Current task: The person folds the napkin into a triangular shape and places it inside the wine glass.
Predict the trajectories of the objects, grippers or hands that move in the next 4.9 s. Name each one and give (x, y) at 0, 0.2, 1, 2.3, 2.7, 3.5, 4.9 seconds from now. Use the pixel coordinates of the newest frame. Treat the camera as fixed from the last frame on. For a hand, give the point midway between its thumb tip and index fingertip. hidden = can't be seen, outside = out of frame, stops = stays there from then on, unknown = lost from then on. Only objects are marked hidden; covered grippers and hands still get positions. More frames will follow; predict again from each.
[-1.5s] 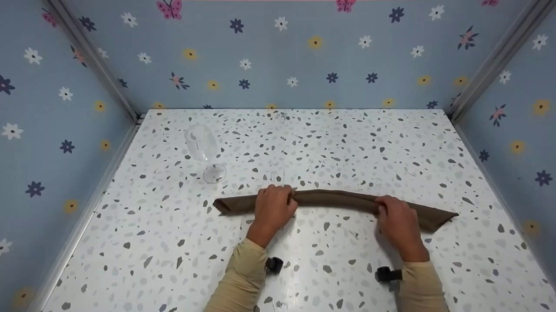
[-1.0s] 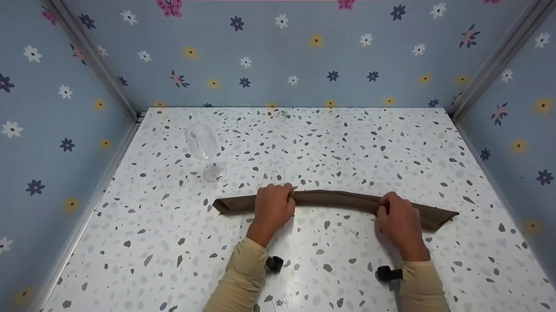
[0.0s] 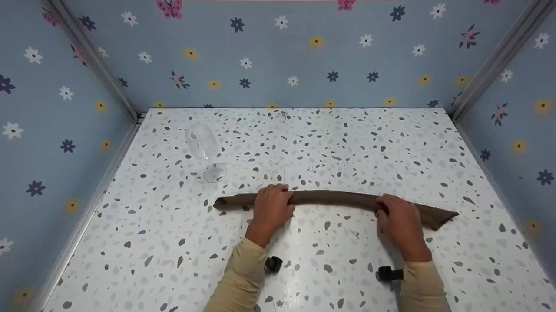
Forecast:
right hand: (371, 201) (372, 200) (374, 202) (357, 199) (350, 199) (339, 201) (339, 200)

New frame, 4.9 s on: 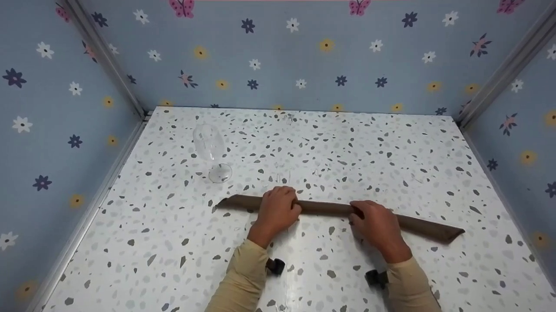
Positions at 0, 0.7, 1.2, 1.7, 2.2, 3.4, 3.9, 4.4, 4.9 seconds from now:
left hand: (290, 200) (289, 199) (291, 198) (295, 192) (294, 193) (302, 197) (305, 196) (306, 195) (310, 198)

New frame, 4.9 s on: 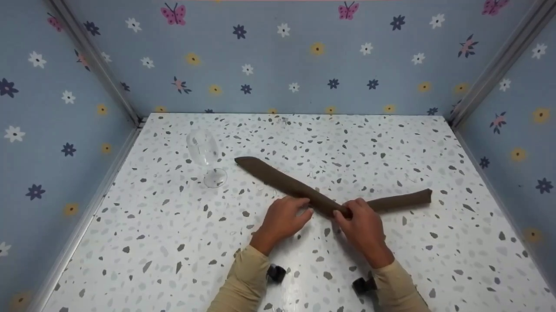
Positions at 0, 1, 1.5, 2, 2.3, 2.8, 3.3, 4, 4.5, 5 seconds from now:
brown cloth napkin: (329, 207) (322, 210) (320, 213) (317, 216) (315, 217) (314, 218) (312, 221) (313, 214) (316, 210) (321, 202)
left hand: (304, 201) (305, 197) (304, 193) (302, 191) (300, 190) (299, 191) (297, 193) (303, 195) (308, 197) (312, 203)
right hand: (333, 207) (322, 210) (318, 212) (314, 215) (312, 215) (310, 216) (309, 220) (310, 220) (314, 217) (314, 215)

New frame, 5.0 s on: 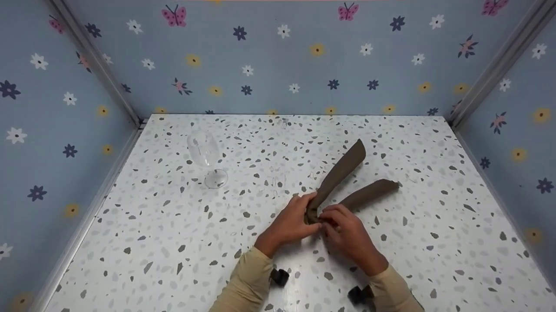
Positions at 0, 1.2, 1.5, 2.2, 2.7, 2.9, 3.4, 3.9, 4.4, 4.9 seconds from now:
brown cloth napkin: (321, 203) (340, 191) (342, 192) (340, 188) (340, 185) (342, 184) (350, 182) (352, 181) (356, 183) (360, 188)
left hand: (312, 203) (307, 200) (304, 199) (300, 193) (300, 190) (301, 191) (302, 192) (304, 194) (311, 200) (315, 204)
right hand: (314, 216) (326, 208) (327, 207) (333, 204) (336, 198) (338, 195) (344, 191) (344, 191) (346, 192) (352, 193)

